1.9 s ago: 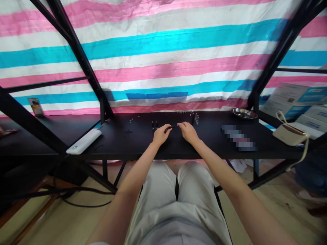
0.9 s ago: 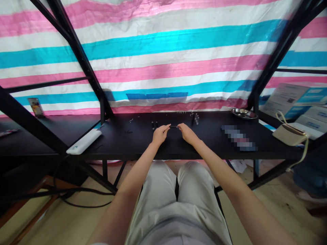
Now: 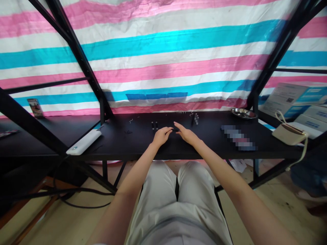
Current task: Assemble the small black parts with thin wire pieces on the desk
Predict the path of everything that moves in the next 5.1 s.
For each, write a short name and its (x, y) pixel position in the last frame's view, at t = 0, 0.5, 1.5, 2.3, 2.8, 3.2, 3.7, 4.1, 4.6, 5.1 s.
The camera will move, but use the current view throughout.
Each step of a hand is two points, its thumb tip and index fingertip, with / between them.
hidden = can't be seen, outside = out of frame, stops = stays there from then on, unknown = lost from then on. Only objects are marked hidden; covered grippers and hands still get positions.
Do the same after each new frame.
small black tube: (170, 130) (169, 129) (172, 130) (160, 125) stops
small black tube: hidden hidden hidden hidden hidden hidden hidden hidden (193, 119) (177, 125)
left hand: (172, 131)/(174, 129) (171, 130)/(173, 128) (172, 131)/(173, 130) (148, 124)/(151, 127) (148, 124)/(152, 127) (151, 124)/(155, 127) (161, 127)/(160, 134) (162, 128)/(162, 133) (165, 129)/(164, 135) (177, 129)/(180, 122)
right hand: (178, 133)/(173, 123) (179, 130)/(180, 132) (177, 132)/(176, 131) (160, 129)/(161, 128) (159, 130)/(161, 129) (183, 115)/(183, 115) (196, 118)/(199, 118) (198, 117)/(198, 117) (193, 122)/(192, 121) (181, 125)/(180, 125)

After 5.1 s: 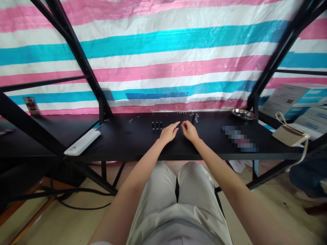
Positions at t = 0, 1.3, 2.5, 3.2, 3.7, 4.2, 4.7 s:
small black tube: (178, 125) (169, 129) (169, 126) (170, 127) (170, 127) (171, 127) (173, 128)
small clear insert with metal tip: hidden (182, 124) (176, 124) (176, 125) (176, 126) (176, 127) hidden
left hand: (178, 130)/(181, 123) (173, 128)/(172, 126) (172, 125)/(172, 124) (172, 126)/(173, 124) (172, 126)/(173, 124) (173, 128)/(174, 126) (174, 129)/(175, 128)
right hand: (182, 126)/(182, 126) (184, 124)/(180, 123) (181, 126)/(178, 123) (181, 127)/(177, 117) (179, 129)/(177, 118) (179, 131)/(176, 120) (178, 130)/(176, 128)

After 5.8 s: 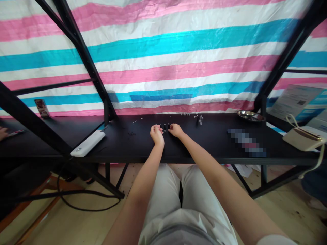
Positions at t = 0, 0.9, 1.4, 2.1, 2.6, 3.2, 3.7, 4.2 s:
small black tube: hidden hidden hidden (195, 119) (176, 133) (173, 130) stops
small clear insert with metal tip: hidden hidden (203, 119) hidden hidden (184, 125) (181, 128) (180, 128)
left hand: (157, 127)/(159, 127) (163, 127)/(167, 128) (173, 130)/(174, 133) (178, 132)/(178, 132) (178, 135)/(182, 131) (176, 131)/(175, 128) stops
right hand: (169, 130)/(169, 129) (203, 117)/(205, 116) (203, 118)/(203, 118) (195, 121)/(195, 121) (180, 135)/(179, 135) (186, 128)/(184, 124) (186, 130)/(181, 128) (186, 130)/(182, 128)

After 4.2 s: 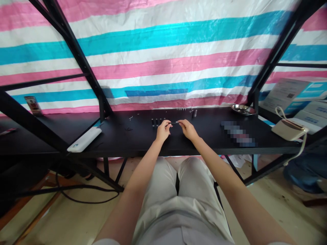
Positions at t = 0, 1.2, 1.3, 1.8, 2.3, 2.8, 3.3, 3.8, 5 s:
left hand: (170, 125)/(171, 123) (171, 125)/(171, 124) (171, 125)/(171, 124) (174, 127)/(174, 126) (176, 128)/(175, 126) (175, 128)/(175, 126) (159, 121)/(160, 121) (161, 122)/(162, 121) (162, 123)/(163, 121)
right hand: (180, 124)/(177, 122) (180, 124)/(177, 124) (180, 124)/(177, 123) (180, 130)/(175, 119) (180, 132)/(176, 118) (176, 130)/(173, 122) (172, 122)/(172, 123) (169, 124)/(169, 123) (192, 119)/(196, 116)

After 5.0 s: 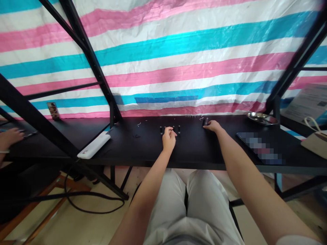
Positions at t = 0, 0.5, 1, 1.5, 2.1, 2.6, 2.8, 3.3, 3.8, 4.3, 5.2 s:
small black tube: (203, 122) (197, 125) (191, 138) (180, 135) (184, 139) (192, 130) (187, 130) stops
small clear insert with metal tip: (206, 121) (202, 125) (197, 129) (190, 135) (190, 137) hidden hidden hidden hidden hidden hidden
left hand: (172, 132)/(173, 130) (177, 133)/(178, 130) (188, 141)/(192, 134) (183, 133)/(185, 130) (188, 137)/(189, 135) (180, 132)/(180, 131) (177, 131)/(179, 131) (177, 132)/(180, 133) (193, 146)/(196, 141) stops
right hand: (204, 127)/(208, 124) (196, 128)/(197, 128) (192, 140)/(192, 140) (192, 137)/(191, 138) (192, 138)/(191, 137) (189, 132)/(190, 133) (185, 132)/(186, 132) (183, 134)/(185, 132) (203, 138)/(203, 134) (203, 139)/(203, 134) (226, 133)/(235, 127)

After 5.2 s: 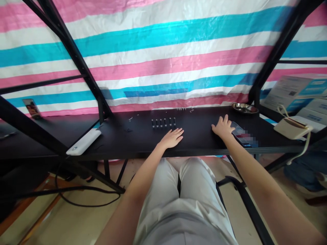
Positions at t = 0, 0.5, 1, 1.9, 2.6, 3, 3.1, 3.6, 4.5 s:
small black tube: (174, 122) (174, 122) (174, 121) (170, 126) (168, 127) (168, 127) (167, 126) (170, 129) (170, 128)
small clear insert with metal tip: hidden hidden hidden hidden (176, 123) (174, 125) (176, 125) (174, 129) (195, 117)
left hand: (182, 137)/(185, 132) (168, 126)/(171, 128) (166, 125)/(169, 129) (170, 127)/(171, 125) (169, 126)/(169, 125) (169, 126)/(169, 125) (168, 126)/(167, 125) (172, 129)/(172, 129) (171, 128)/(172, 129)
right hand: (212, 123)/(220, 117) (188, 129)/(187, 125) (173, 125)/(175, 123) (176, 128)/(173, 126) (180, 123)/(177, 122) (177, 125)/(176, 125) (180, 124)/(179, 125) (174, 130)/(170, 130) (194, 118)/(195, 119)

